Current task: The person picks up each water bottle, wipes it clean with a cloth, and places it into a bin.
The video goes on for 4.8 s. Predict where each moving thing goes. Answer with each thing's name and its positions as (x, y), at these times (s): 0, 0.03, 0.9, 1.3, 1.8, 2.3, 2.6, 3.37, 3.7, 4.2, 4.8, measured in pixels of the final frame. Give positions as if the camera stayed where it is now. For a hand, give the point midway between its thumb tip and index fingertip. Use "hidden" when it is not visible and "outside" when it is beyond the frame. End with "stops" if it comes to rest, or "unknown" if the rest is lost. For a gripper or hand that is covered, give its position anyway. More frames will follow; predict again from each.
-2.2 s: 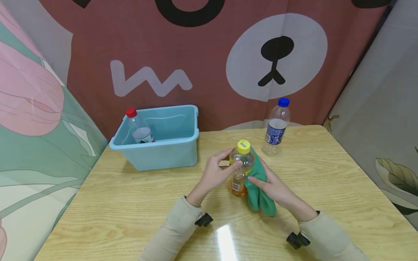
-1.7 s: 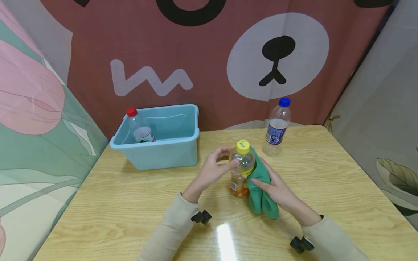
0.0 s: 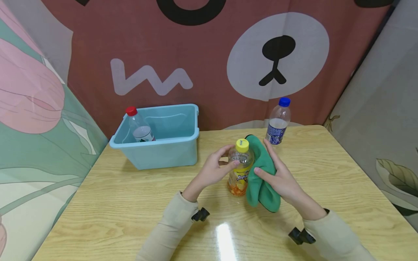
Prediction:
green cloth with black trim: (261, 175) (261, 175) (257, 181) (256, 190) (259, 185) (263, 178) (262, 174) (259, 172) (259, 174) (259, 187) (276, 178)
right hand: (261, 154) (260, 154) (251, 162) (249, 167) (255, 165) (260, 160) (259, 156) (252, 157) (250, 158) (249, 165) (272, 162)

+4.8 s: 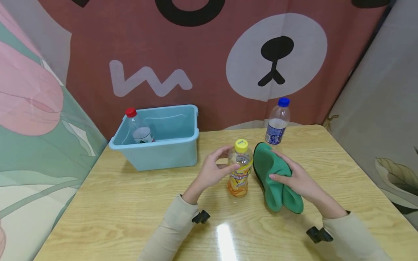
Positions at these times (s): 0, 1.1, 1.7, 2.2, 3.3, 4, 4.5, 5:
yellow-capped bottle with yellow label: (239, 170) (234, 170) (223, 171) (208, 171) (175, 171) (160, 172) (151, 162) (141, 138)
green cloth with black trim: (276, 178) (288, 192) (284, 196) (281, 198) (286, 195) stops
left hand: (238, 157) (234, 158) (222, 159) (205, 159) (169, 160) (153, 162) (142, 153) (129, 127)
right hand: (272, 162) (269, 183) (259, 195) (257, 186) (225, 152) (203, 137) (195, 135) (195, 135)

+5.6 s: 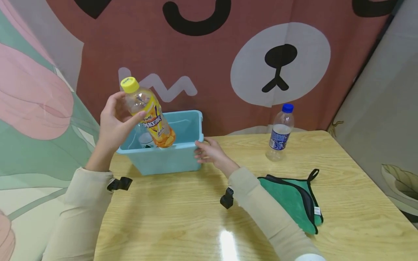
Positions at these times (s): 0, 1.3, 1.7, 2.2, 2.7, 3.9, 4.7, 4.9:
yellow-capped bottle with yellow label: (149, 115) (170, 116) (172, 124) (171, 131) (170, 132) (167, 132) stops
left hand: (138, 103) (167, 102) (170, 114) (172, 123) (170, 125) (163, 115) (180, 133) (186, 142)
right hand: (199, 140) (198, 140) (198, 140) (199, 139) (199, 139) (200, 138) (216, 142) (222, 147)

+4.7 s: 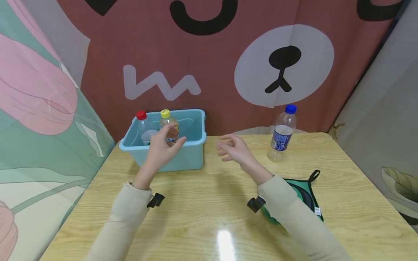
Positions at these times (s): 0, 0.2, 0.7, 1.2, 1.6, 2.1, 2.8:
left hand: (184, 132) (190, 141) (204, 160) (214, 170) (216, 170) (217, 170) (230, 164)
right hand: (220, 141) (225, 147) (241, 165) (261, 179) (266, 195) (263, 204) (281, 188)

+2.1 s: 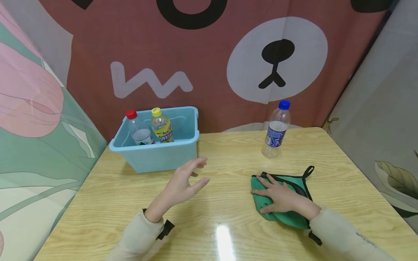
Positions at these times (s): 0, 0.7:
left hand: (210, 170) (223, 163)
right hand: (257, 202) (275, 186)

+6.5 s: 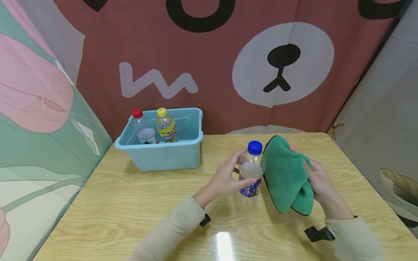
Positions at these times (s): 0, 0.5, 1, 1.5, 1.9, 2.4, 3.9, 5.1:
green cloth with black trim: (287, 175) (276, 174) (272, 173) (271, 177) (270, 180) (268, 190) (272, 180) (266, 179)
blue-capped clear bottle with blue label: (251, 173) (251, 178) (251, 179) (250, 180) (250, 181) (249, 181) (245, 179) (246, 178)
right hand: (297, 155) (280, 153) (269, 158) (261, 164) (261, 167) (259, 176) (272, 166) (257, 162)

